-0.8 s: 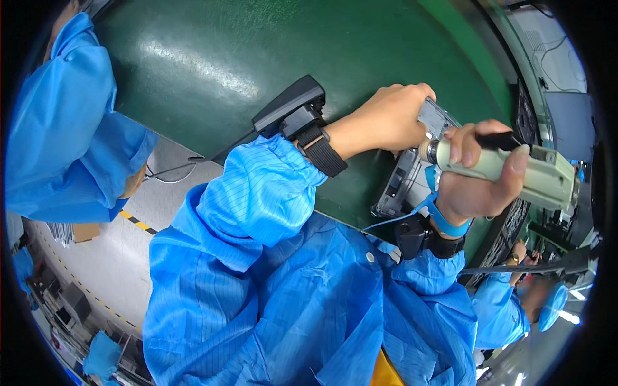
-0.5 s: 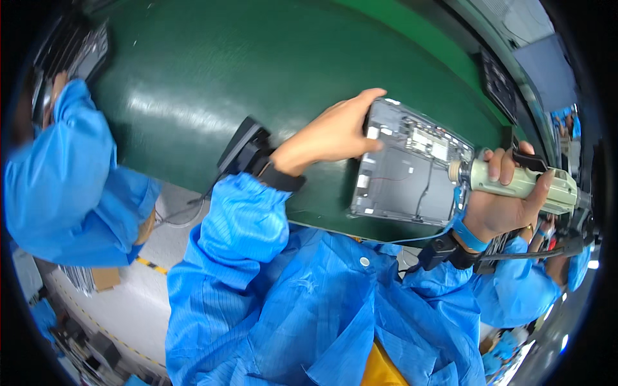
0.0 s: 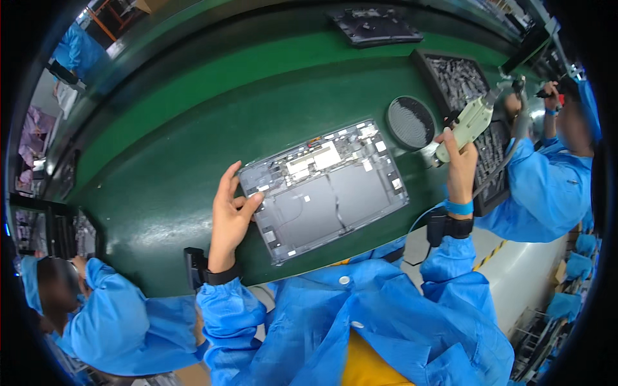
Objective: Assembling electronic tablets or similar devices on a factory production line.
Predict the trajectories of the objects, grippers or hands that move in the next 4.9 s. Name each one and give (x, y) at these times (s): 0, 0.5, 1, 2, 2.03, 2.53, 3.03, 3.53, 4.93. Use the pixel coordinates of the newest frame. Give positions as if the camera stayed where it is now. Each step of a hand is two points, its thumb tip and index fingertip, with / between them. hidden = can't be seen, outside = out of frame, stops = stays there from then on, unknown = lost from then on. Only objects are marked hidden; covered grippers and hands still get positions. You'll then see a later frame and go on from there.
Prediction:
pale green electric screwdriver: (466, 127) (470, 151) stops
open gray tablet chassis: (323, 191) (327, 189) (326, 187) (319, 174) (318, 173) (266, 101) (247, 52) (220, 62) (220, 62)
open gray tablet chassis: (375, 27) (375, 27) (375, 27) (375, 27) (375, 27) (375, 27) (375, 27) (369, 29) (346, 13)
left hand: (264, 195)/(242, 163) (264, 203)/(248, 179) (274, 217)/(257, 192) (279, 219)/(262, 204) (275, 216)/(257, 200) (209, 132)/(200, 124) (201, 76)/(193, 77) (324, 53)/(313, 63) (314, 33)/(312, 30)
right hand: (449, 131)/(446, 130) (430, 194)/(440, 176) (404, 196)/(413, 172) (406, 191)/(403, 173) (406, 189)/(402, 172) (424, 204)/(424, 187) (425, 212)/(426, 203) (423, 213)/(424, 205) (425, 208)/(424, 202)

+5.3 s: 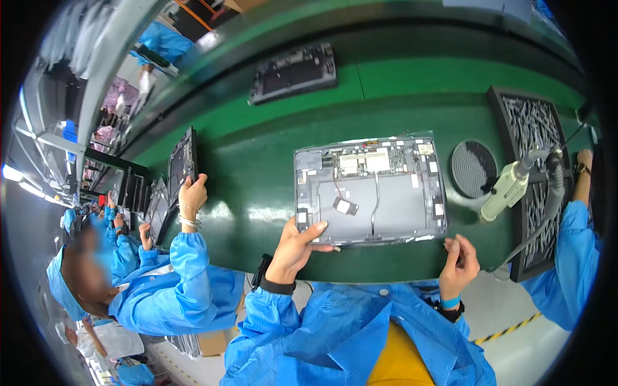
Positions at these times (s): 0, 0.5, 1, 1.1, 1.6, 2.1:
open gray tablet chassis: (370, 191) (374, 231) (368, 229) stops
small black wired speaker module: (345, 206) (345, 206) (356, 246) (357, 247) (365, 236) (348, 239)
left hand: (325, 220)/(326, 209) (330, 261)/(317, 252) (337, 249)/(332, 245) (333, 248)/(329, 246) (329, 244)/(324, 245) (326, 244)/(324, 243)
right hand: (457, 243)/(458, 235) (461, 242)/(462, 234) (360, 255)/(363, 242) (360, 254)/(363, 241) (369, 243)/(372, 231) (355, 246)/(354, 232)

